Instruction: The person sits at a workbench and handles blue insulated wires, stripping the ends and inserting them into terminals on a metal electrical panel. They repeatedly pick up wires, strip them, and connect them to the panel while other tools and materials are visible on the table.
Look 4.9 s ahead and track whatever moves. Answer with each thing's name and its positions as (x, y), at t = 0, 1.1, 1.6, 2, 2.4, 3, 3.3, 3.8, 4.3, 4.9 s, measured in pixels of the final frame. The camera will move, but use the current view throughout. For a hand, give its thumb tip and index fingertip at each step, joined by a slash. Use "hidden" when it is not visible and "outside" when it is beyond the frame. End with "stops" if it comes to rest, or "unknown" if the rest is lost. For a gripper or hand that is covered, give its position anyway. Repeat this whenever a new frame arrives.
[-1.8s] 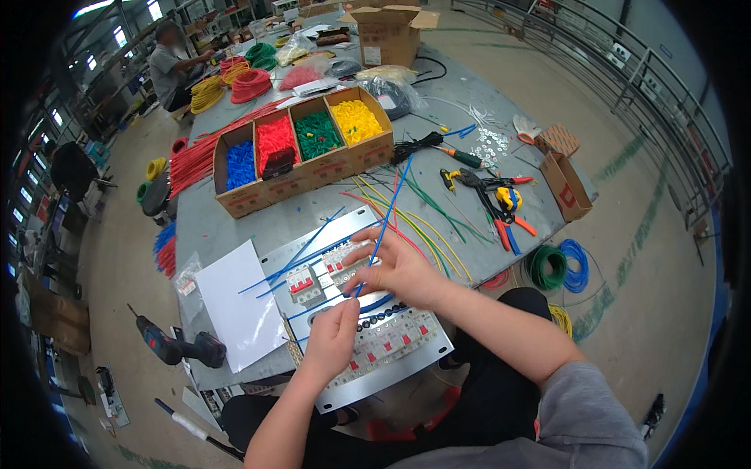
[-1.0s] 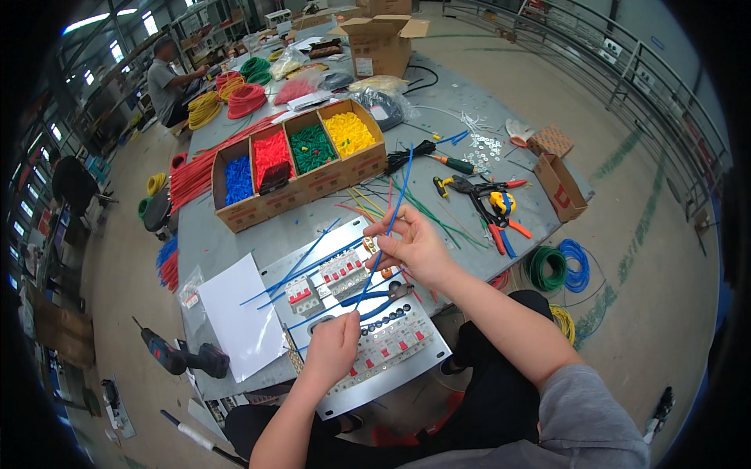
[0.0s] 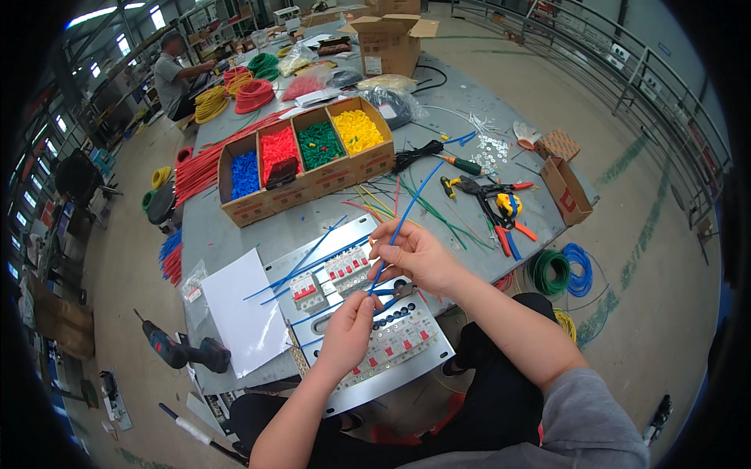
blue insulated wire: (395, 234) (390, 248) (392, 244) (398, 232) (397, 231) (409, 238) (404, 239) (387, 237) (383, 253) (379, 261)
left hand: (371, 299)/(378, 311) (363, 308)/(362, 294) (361, 307)/(357, 296) (363, 307)/(355, 326) (366, 308)/(361, 332) (373, 308)/(367, 331) (368, 303)/(364, 336) (356, 297)/(355, 329) (353, 320)/(349, 352) (350, 336)/(352, 366)
right hand: (383, 247)/(375, 238) (385, 246)/(379, 245) (384, 242)/(378, 239) (391, 230)/(383, 227) (390, 232)/(379, 238) (415, 207)/(397, 233) (408, 211)/(392, 226) (366, 274)/(363, 273) (388, 226)/(386, 232) (379, 244)/(380, 234)

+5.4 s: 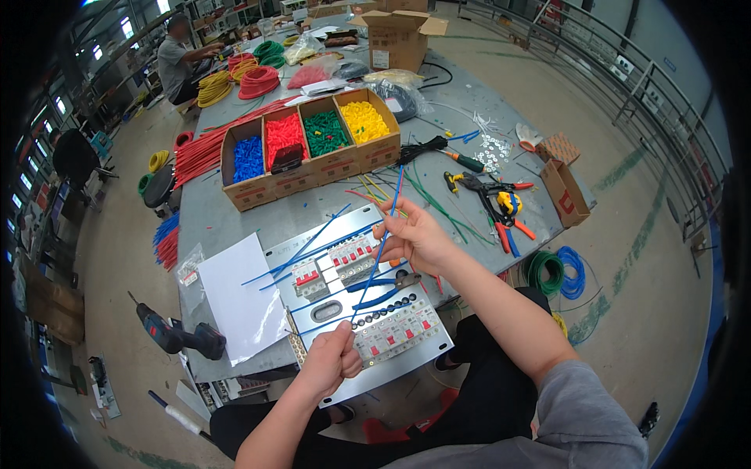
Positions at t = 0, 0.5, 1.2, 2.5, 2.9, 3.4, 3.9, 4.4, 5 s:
blue insulated wire: (381, 249) (392, 253) (395, 253) (396, 247) (391, 247) (385, 247) (392, 250) (395, 248) (387, 238)
left hand: (345, 320)/(339, 352) (351, 324)/(341, 356) (353, 324)/(342, 356) (350, 314)/(342, 345) (346, 312)/(341, 344) (347, 310)/(341, 342) (360, 316)/(358, 342) (364, 321)/(356, 338) (353, 307)/(354, 335)
right hand: (388, 219)/(384, 210) (416, 192)/(411, 180) (422, 186)/(417, 183) (417, 193)/(410, 196) (405, 207)/(399, 208) (389, 230)/(384, 237) (406, 211)/(392, 231) (405, 210)/(394, 230) (378, 242)/(373, 240)

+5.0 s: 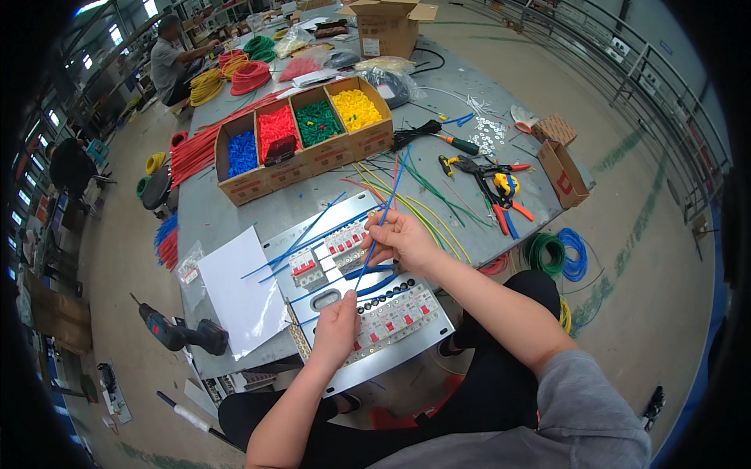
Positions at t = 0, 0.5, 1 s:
right hand: (374, 227)/(369, 226) (354, 274)/(354, 264) (380, 233)/(372, 231)

